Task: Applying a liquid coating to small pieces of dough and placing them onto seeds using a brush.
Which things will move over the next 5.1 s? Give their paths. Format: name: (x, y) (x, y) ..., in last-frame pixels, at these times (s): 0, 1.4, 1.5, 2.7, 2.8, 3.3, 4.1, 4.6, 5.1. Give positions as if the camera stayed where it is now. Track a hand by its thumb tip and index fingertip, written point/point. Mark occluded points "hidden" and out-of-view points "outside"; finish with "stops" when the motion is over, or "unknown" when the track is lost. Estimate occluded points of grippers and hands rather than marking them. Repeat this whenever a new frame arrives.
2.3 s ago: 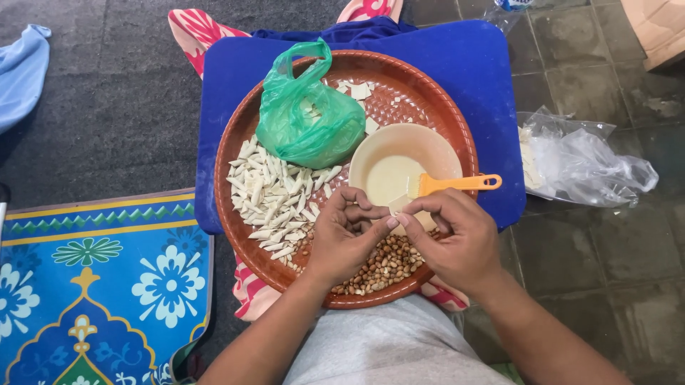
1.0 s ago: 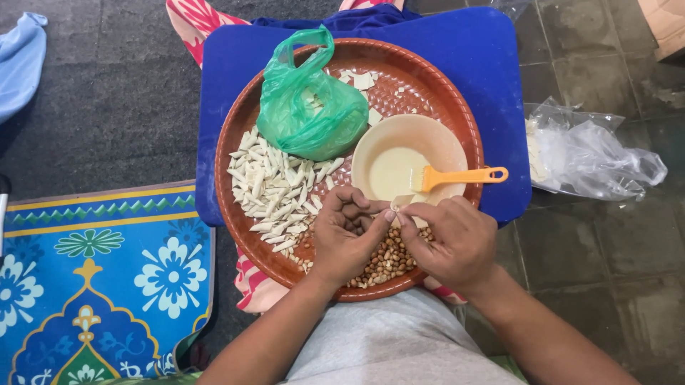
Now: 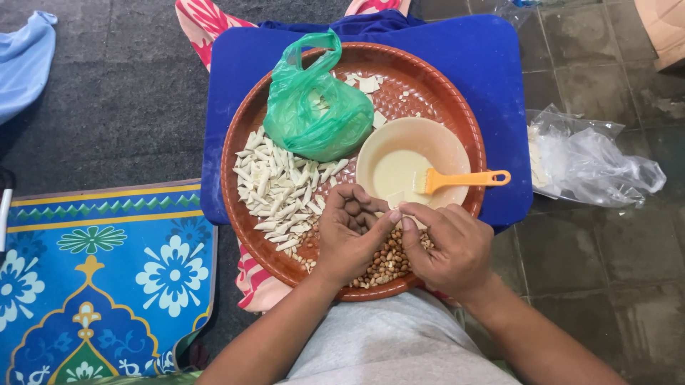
small square dough piece: (398, 201) (397, 209) (397, 210) (394, 212) (394, 210) (393, 212) (393, 212) (392, 215) (395, 220)
left hand: (393, 214)/(366, 200) (389, 218)/(367, 194) (388, 219)/(367, 195) (385, 220)/(363, 203) (384, 222)/(363, 206) (385, 225)/(366, 215) (384, 231)/(367, 214) (390, 231)/(370, 216) (392, 234)/(370, 221)
right hand: (403, 214)/(401, 204) (408, 210)/(406, 198) (410, 208)/(405, 200) (408, 228)/(410, 220) (404, 229)/(408, 221) (403, 223)/(399, 222) (397, 219)/(402, 213) (399, 220)/(402, 217) (402, 231)/(407, 225)

